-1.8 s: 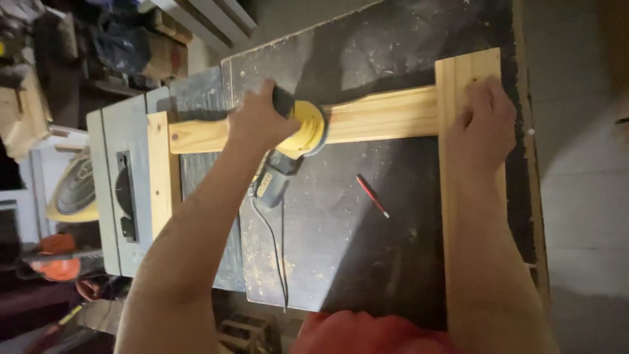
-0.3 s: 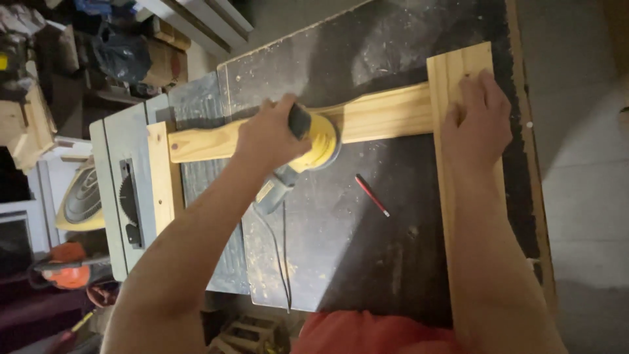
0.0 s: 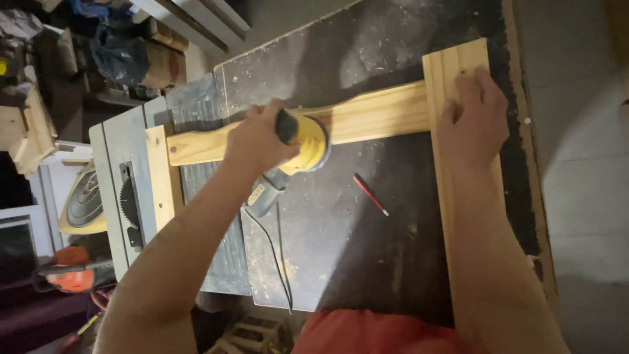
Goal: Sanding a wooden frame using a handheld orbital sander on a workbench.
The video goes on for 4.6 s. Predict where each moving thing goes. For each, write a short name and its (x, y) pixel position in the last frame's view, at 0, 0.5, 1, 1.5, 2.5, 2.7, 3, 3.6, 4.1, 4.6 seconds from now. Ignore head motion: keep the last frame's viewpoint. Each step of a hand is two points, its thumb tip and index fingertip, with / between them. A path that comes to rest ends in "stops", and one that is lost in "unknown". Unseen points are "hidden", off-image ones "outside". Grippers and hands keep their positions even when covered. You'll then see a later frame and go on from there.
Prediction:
yellow and black orbital sander: (293, 149) (313, 150) (312, 145) (291, 140) (284, 145) (321, 129) (345, 115) (207, 154) (244, 142) (290, 147)
left hand: (300, 152)/(282, 109) (317, 151)/(308, 96) (320, 144)/(306, 94) (299, 134)/(282, 93) (292, 136)/(269, 100) (326, 117)/(309, 86) (355, 95)/(346, 48) (194, 131)/(174, 121) (243, 123)/(220, 98) (292, 125)/(292, 85)
right hand: (453, 104)/(459, 81) (451, 107)/(458, 83) (453, 106)/(456, 80) (450, 105)/(457, 78) (448, 108)/(458, 82) (451, 108)/(460, 81) (454, 109)/(457, 79) (438, 110)/(460, 77) (415, 104)/(443, 73) (432, 96)/(453, 65)

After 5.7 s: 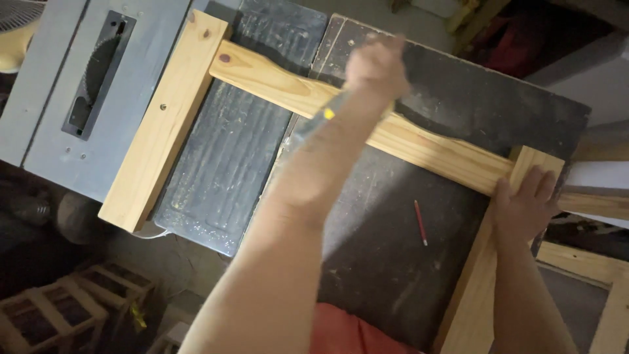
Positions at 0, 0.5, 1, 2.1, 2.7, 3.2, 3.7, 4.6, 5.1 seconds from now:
yellow and black orbital sander: (362, 98) (379, 118) (303, 89) (355, 112) (298, 93) (321, 110) (322, 106) (338, 112) (379, 150)
left hand: (407, 87)/(399, 40) (412, 114)/(425, 84) (311, 63)/(303, 20) (374, 95)/(387, 72) (309, 70)/(300, 21) (340, 87)/(337, 55) (341, 87)/(340, 56) (359, 97)/(341, 67) (408, 170)/(425, 138)
right hand: (507, 179)/(538, 168) (509, 180)/(539, 168) (507, 179)/(539, 166) (505, 178)/(518, 173) (507, 181)/(540, 168) (505, 177)/(537, 167) stops

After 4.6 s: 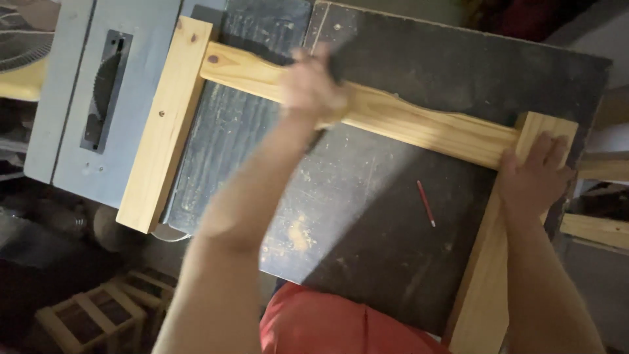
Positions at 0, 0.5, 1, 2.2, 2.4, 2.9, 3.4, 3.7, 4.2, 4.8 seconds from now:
yellow and black orbital sander: (326, 103) (371, 137) (258, 102) (444, 122) (475, 124) (496, 128) (495, 148) (477, 159) (488, 161) (403, 142)
left hand: (345, 85)/(324, 57) (403, 155)/(417, 119) (252, 90)/(242, 59) (477, 104)/(473, 58) (514, 106)/(512, 64) (535, 112)/(542, 60) (530, 136)/(532, 99) (511, 157)/(505, 115) (511, 166)/(512, 125) (402, 145)/(405, 102)
right hand: (512, 150)/(548, 134) (514, 151)/(546, 135) (513, 153)/(548, 135) (526, 157)/(546, 141) (524, 158)/(544, 140) (524, 157)/(542, 142) (527, 157)/(538, 143) (522, 160)/(533, 142) (527, 157)/(545, 139) (524, 158)/(532, 143)

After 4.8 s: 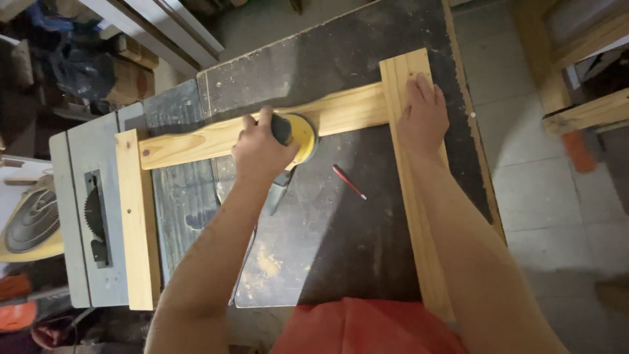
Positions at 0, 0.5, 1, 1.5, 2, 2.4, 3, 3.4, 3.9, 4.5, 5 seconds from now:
yellow and black orbital sander: (291, 144) (305, 137) (189, 159) (206, 138) (269, 124) (199, 143) (258, 119) (266, 127) (263, 139) (273, 139) (278, 142)
left hand: (292, 146)/(270, 114) (335, 125)/(313, 95) (182, 149)/(163, 128) (201, 115)/(169, 99) (284, 103)/(272, 64) (192, 122)/(177, 105) (260, 93)/(236, 59) (272, 104)/(251, 79) (266, 123)/(251, 91) (285, 123)/(259, 94) (291, 125)/(269, 90)
right hand: (411, 98)/(410, 82) (391, 112)/(406, 83) (395, 107)/(404, 81) (394, 106)/(402, 82) (398, 101)/(405, 78) (401, 102)/(404, 80) (389, 101)/(398, 79) stops

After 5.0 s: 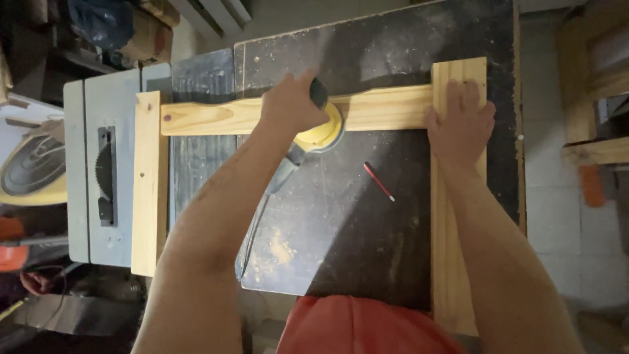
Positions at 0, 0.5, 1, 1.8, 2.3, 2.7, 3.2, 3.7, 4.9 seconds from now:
yellow and black orbital sander: (314, 130) (304, 125) (316, 126) (300, 126) (300, 122) (312, 115) (321, 115) (329, 123) (294, 111)
left hand: (333, 115)/(315, 73) (313, 109)/(311, 68) (326, 114)/(322, 75) (319, 115)/(304, 78) (308, 108)/(302, 67) (319, 97)/(321, 61) (333, 101)/(330, 57) (356, 101)/(342, 80) (300, 88)/(285, 59)

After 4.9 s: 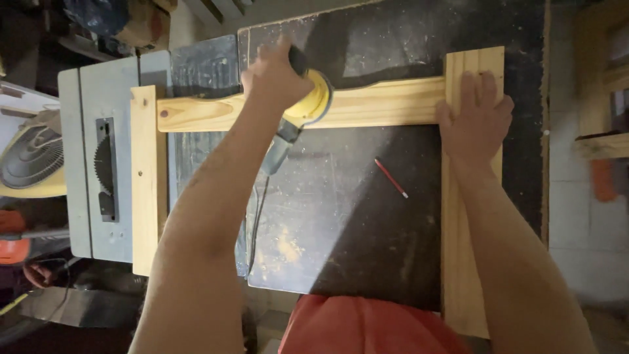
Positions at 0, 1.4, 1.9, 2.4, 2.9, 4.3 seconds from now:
yellow and black orbital sander: (301, 104) (289, 111) (315, 94) (286, 116) (291, 117) (296, 122)
left hand: (307, 80)/(291, 48) (294, 90)/(280, 55) (322, 67)/(319, 29) (291, 107)/(279, 64) (296, 115)/(285, 72) (298, 126)/(290, 83)
right hand: (447, 101)/(469, 77) (446, 101)/(469, 75) (445, 98)/(465, 74) (442, 107)/(470, 80) (438, 110)/(465, 82) (436, 112)/(464, 82)

